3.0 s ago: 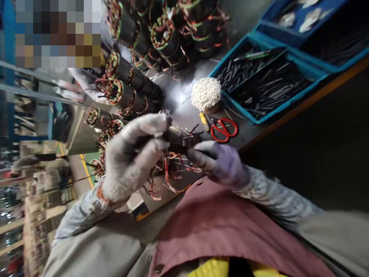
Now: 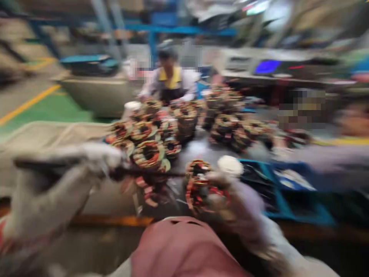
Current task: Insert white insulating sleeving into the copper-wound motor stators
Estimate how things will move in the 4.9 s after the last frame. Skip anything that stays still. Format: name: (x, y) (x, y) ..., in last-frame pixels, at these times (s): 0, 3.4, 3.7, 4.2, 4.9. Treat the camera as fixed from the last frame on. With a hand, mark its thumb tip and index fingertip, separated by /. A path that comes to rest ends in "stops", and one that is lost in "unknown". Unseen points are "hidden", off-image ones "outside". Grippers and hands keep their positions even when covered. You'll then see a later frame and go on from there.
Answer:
copper-wound motor stator: (199, 178) (199, 178) (199, 178) (199, 178) (195, 172)

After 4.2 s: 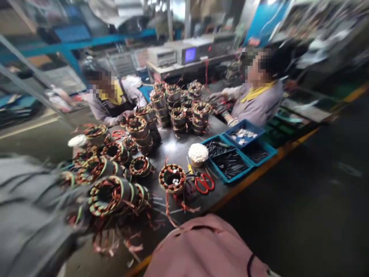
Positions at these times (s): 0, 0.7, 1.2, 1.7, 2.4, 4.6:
copper-wound motor stator: (172, 179) (173, 180) (176, 181) (172, 179) (174, 179) (136, 162)

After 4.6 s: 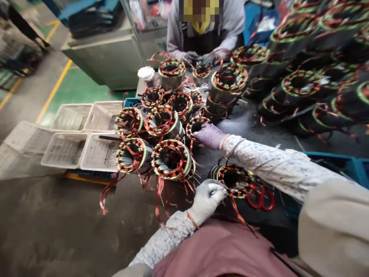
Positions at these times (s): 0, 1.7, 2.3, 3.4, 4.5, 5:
copper-wound motor stator: (235, 181) (237, 182) (237, 183) (238, 186) (233, 178) (200, 126)
copper-wound motor stator: (222, 176) hidden hidden hidden hidden (226, 183)
right hand: (197, 144)/(194, 138) (243, 194)/(236, 182) (242, 191)/(235, 181) (259, 190)/(251, 178) (232, 191)/(227, 189) (200, 138)/(200, 135)

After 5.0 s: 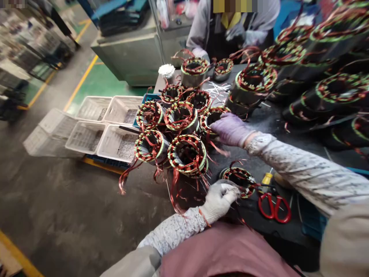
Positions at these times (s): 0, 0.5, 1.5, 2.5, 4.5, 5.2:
left hand: (238, 190)/(238, 196) (239, 178)/(243, 175) (231, 180)/(236, 176) (237, 185)/(247, 164) (231, 181)/(229, 181) (223, 196)/(225, 197)
right hand: (215, 136)/(215, 133) (256, 179)/(255, 180) (244, 178)/(243, 178) (246, 189)/(242, 180) unknown

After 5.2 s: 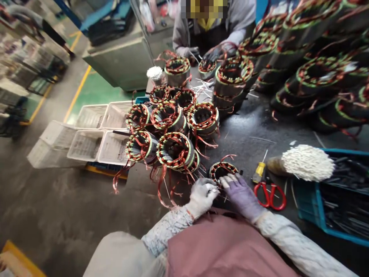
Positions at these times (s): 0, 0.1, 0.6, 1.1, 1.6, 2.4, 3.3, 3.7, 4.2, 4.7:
copper-wound motor stator: (224, 176) (223, 176) (212, 103) (201, 108) stops
copper-wound motor stator: hidden hidden (217, 178) (220, 176) (222, 178) (227, 178) (225, 179) (224, 180) (225, 179) (219, 180)
left hand: (218, 190)/(219, 191) (215, 189)/(216, 191) (222, 193)/(220, 195) (217, 185)/(217, 187) (220, 187)/(219, 189) (227, 177)/(226, 178) (217, 173)/(215, 174) (215, 176)/(214, 177) (226, 189)/(227, 190) (224, 199)/(220, 199)
right hand: (228, 189)/(221, 182) (224, 187)/(220, 182) (204, 130)/(213, 122) (244, 152)/(242, 149) (228, 174)/(225, 174) (231, 187)/(226, 180) (223, 188)/(217, 184) (224, 181)/(221, 181) (227, 191)/(226, 181) (241, 175)/(230, 170)

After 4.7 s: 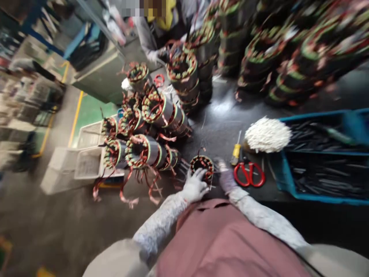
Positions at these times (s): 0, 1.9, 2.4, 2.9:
copper-wound motor stator: hidden outside (353, 32) (345, 33)
left hand: (208, 186)/(205, 187) (267, 76)/(266, 69) (330, 66)/(336, 48) (317, 70)/(330, 53)

